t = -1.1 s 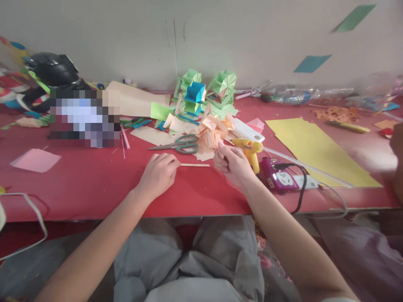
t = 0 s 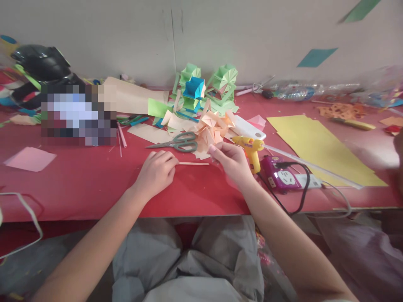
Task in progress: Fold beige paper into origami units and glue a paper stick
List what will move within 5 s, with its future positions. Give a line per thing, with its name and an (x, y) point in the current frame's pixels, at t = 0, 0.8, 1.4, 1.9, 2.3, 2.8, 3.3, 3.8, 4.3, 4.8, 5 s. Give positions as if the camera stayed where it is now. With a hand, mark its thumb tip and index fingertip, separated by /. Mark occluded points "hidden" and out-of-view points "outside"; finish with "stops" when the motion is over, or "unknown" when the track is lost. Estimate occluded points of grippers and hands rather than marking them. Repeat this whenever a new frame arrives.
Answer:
left hand: (170, 165)/(176, 167) (171, 162)/(175, 168) (171, 162)/(175, 166) (188, 176)/(189, 160) (189, 179)/(189, 162) (187, 179)/(188, 161) (188, 180)/(189, 161) (191, 177)/(188, 161) (187, 160)/(187, 164) (192, 134)/(194, 135) (189, 138)/(191, 141)
right hand: (210, 147)/(211, 157) (191, 172)/(191, 165) (191, 168)/(191, 165) (194, 168)/(190, 162) (196, 173)/(190, 165) (196, 172)/(189, 163) (195, 173)/(189, 164) (193, 162)/(188, 160) (202, 129)/(193, 135) (203, 128)/(193, 133) (198, 133)/(195, 144)

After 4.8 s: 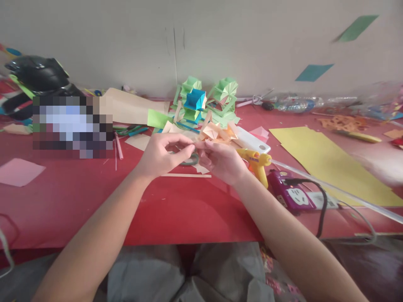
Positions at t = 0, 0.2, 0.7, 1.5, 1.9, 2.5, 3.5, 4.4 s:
left hand: (193, 148)/(195, 149) (189, 152)/(192, 155) (184, 151)/(183, 157) (202, 159)/(199, 155) (199, 159)/(200, 157) (202, 157)/(200, 156) (208, 172)/(201, 175) (209, 174)/(202, 177)
right hand: (205, 142)/(194, 146) (199, 147)/(196, 158) (193, 150)/(195, 164) (205, 152)/(208, 160) (204, 154)/(203, 161) (205, 154)/(205, 160) (214, 168)/(212, 172) (216, 165)/(215, 172)

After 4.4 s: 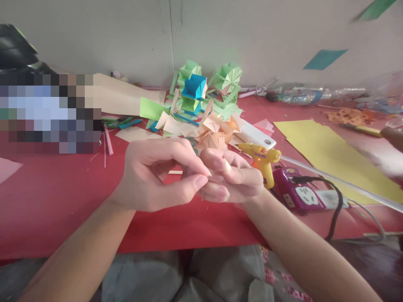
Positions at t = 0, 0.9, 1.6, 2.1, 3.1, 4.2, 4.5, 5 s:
left hand: (216, 177)/(206, 181) (202, 155)/(208, 157) (203, 152)/(203, 153) (188, 157)/(191, 162) (196, 142)/(193, 142) (183, 135)/(182, 121) stops
right hand: (225, 165)/(220, 172) (211, 154)/(206, 166) (206, 153)/(200, 158) (193, 159)/(189, 159) (218, 137)/(199, 140) (215, 139)/(195, 133) stops

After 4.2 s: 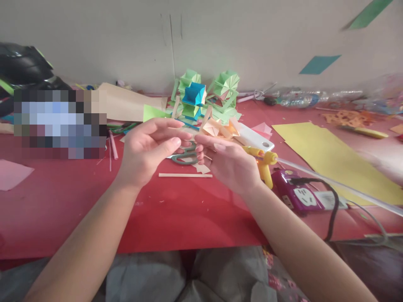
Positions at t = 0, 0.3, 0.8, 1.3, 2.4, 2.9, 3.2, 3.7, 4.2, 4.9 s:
left hand: (184, 140)/(183, 128) (184, 141)/(183, 128) (182, 140)/(184, 126) (192, 149)/(190, 132) (196, 146)/(190, 136) (192, 149)/(192, 139) (193, 146)/(191, 139) (192, 146)/(192, 132) (187, 152)/(189, 156) (179, 147)/(183, 153)
right hand: (213, 144)/(195, 138) (212, 146)/(194, 137) (213, 145)/(195, 139) (211, 146)/(193, 144) (202, 154)/(190, 148) (200, 156)/(188, 154) (201, 154)/(189, 150) (211, 145)/(194, 146) (198, 152)/(187, 156) (189, 159)/(179, 150)

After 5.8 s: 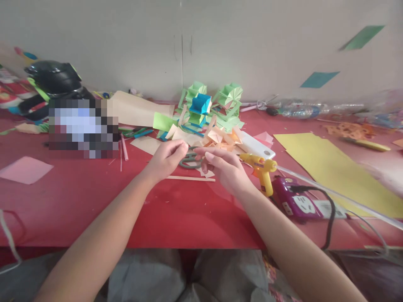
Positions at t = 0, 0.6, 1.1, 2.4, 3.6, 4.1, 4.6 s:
left hand: (189, 145)/(180, 159) (197, 145)/(200, 143) (198, 149)/(203, 140) (201, 161)/(208, 134) (191, 158)/(192, 161) (188, 155)/(187, 160) (184, 152)/(174, 161)
right hand: (205, 154)/(194, 151) (206, 153)/(195, 144) (207, 152)/(198, 139) (208, 154)/(201, 133) (206, 153)/(191, 159) (198, 160)/(183, 158) (204, 155)/(189, 152)

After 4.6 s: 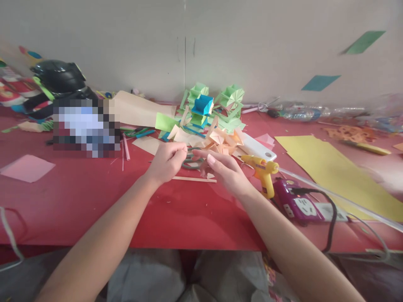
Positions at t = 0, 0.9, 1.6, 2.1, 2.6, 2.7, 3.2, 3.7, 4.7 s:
left hand: (187, 152)/(176, 161) (202, 155)/(199, 157) (194, 156)/(197, 158) (189, 154)/(192, 156) (187, 152)/(188, 155) (187, 152)/(187, 154) (199, 146)/(191, 159) (214, 157)/(208, 157) (206, 153)/(198, 157)
right hand: (207, 156)/(191, 153) (215, 147)/(198, 156) (208, 153)/(193, 155) (200, 162)/(186, 153) (195, 172)/(184, 150) (198, 168)/(185, 151) (226, 138)/(199, 148) (242, 138)/(191, 153) (214, 147)/(221, 163)

